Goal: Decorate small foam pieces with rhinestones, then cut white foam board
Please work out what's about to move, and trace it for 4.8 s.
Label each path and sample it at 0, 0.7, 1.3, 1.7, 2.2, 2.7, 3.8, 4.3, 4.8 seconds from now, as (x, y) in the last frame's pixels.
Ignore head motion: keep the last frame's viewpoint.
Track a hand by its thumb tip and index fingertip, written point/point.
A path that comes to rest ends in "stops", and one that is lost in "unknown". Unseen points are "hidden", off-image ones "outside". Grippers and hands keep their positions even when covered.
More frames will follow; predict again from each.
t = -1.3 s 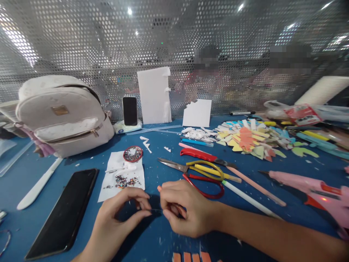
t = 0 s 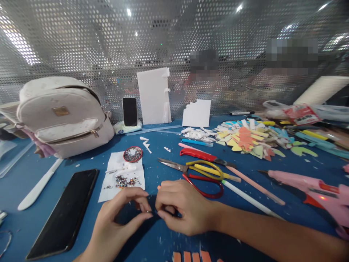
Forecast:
left hand: (149, 210)/(147, 198) (148, 209)/(148, 198) (145, 208)/(144, 197) (148, 210)/(146, 199) (146, 210)/(145, 199) (146, 211)/(145, 200) (147, 209)/(145, 203) (147, 210)/(145, 206) (153, 200)/(158, 196)
right hand: (162, 213)/(164, 217) (161, 211)/(165, 217) (166, 213)/(171, 218) (164, 216)/(169, 219) (165, 214)/(169, 219) (166, 214)/(169, 219) (162, 213)/(164, 218) (164, 214)/(166, 219) (164, 182)/(167, 190)

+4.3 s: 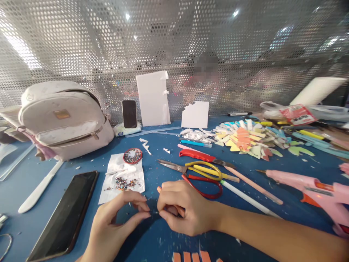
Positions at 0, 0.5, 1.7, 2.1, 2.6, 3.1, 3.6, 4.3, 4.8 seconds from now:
thin metal needle: (155, 213) hidden (159, 206) (159, 206) (158, 207) (158, 207) (158, 207) (157, 207) (157, 196)
left hand: (147, 211)/(145, 206) (153, 200)/(158, 197) (148, 200)/(150, 199) (147, 201)/(149, 202) (147, 202)/(148, 201) (147, 201)/(148, 201) (146, 201)/(148, 202) (150, 205)/(153, 205) (157, 207)/(158, 208)
right hand: (164, 214)/(166, 219) (163, 182)/(166, 190) (168, 211)/(171, 212) (169, 209)/(172, 210) (169, 209)/(173, 210) (169, 208)/(173, 210) (169, 208)/(174, 210) (162, 208)/(165, 213) (159, 194)/(162, 202)

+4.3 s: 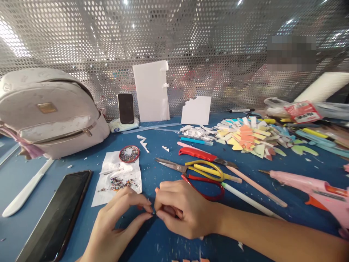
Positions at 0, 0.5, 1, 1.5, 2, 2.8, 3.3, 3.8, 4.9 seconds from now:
thin metal needle: (154, 213) (155, 200) (156, 202) (155, 215) (155, 216) (155, 217) (156, 217) (156, 217) (150, 221)
left hand: (147, 209)/(150, 210) (155, 211)/(156, 212) (145, 202)/(147, 210) (144, 211)/(146, 215) (144, 212)/(145, 207) (144, 211)/(145, 198) (143, 213)/(148, 203) (145, 216)/(151, 211) (136, 222)/(146, 229)
right hand: (160, 214)/(164, 219) (157, 198)/(160, 207) (160, 200)/(163, 207) (165, 216)/(169, 221) (164, 216)/(169, 221) (165, 217)/(169, 222) (165, 217)/(169, 222) (165, 216)/(170, 222) (156, 227)/(158, 228)

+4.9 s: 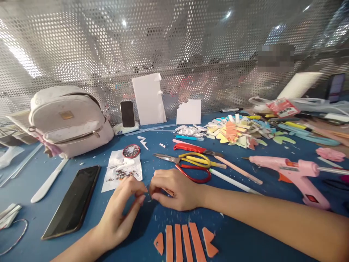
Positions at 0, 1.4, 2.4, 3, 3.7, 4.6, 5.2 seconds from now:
thin metal needle: (149, 194) (159, 163) (155, 170) (154, 172) (155, 172) (154, 173) (151, 185)
left hand: (138, 195)/(145, 197) (158, 157)/(165, 150) (142, 184)/(140, 188) (140, 185)/(138, 189) (139, 184)/(137, 189) (138, 183)/(135, 188) (144, 189)/(145, 192)
right hand: (153, 197)/(155, 199) (158, 164)/(158, 166) (156, 167)/(157, 170) (155, 169)/(157, 172) (156, 169)/(157, 172) (155, 170)/(156, 173) (154, 181)/(157, 185)

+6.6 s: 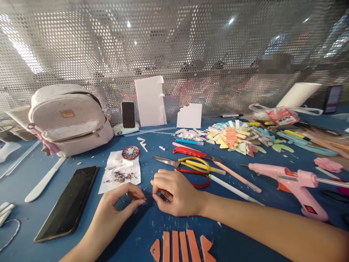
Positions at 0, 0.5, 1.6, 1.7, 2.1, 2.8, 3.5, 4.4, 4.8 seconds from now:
thin metal needle: (149, 196) (149, 197) (150, 195) (149, 195) (150, 195) (149, 196) (150, 197) (149, 207) (149, 203)
left hand: (142, 198)/(143, 200) (142, 197)/(144, 202) (141, 196)/(142, 197) (141, 196)/(142, 196) (141, 196)/(143, 197) (142, 196)/(143, 199) (143, 196)/(145, 201) (151, 207)/(144, 213) (153, 218)/(149, 223)
right hand: (156, 194)/(161, 198) (156, 196)/(159, 200) (157, 195)/(162, 197) (157, 195)/(162, 197) (157, 195)/(162, 198) (157, 195)/(160, 198) (157, 196)/(160, 199) (149, 208)/(150, 208) (152, 203)/(152, 204)

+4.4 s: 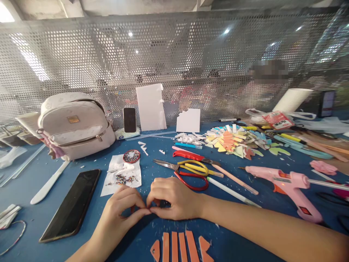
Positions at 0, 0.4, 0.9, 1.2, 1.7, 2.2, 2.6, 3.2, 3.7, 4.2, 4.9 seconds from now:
thin metal needle: (149, 208) (149, 204) (150, 195) (150, 193) (150, 195) (150, 192) (153, 188) (149, 204) (149, 189) stops
left hand: (151, 207)/(144, 214) (152, 218)/(149, 224) (153, 226)/(149, 232) (147, 210)/(142, 220) (149, 209)/(145, 220) (143, 194)/(141, 206) (146, 200)/(141, 212) (146, 201)/(142, 212) (118, 176)/(122, 178) (121, 178)/(127, 181) (121, 178)/(126, 178)
right hand: (149, 209)/(150, 209) (152, 204)/(152, 205) (153, 195)/(155, 198) (154, 192)/(155, 194) (154, 196)/(154, 199) (155, 192)/(153, 194) (156, 186)/(154, 187) (148, 203)/(149, 203) (152, 189)/(153, 191) stops

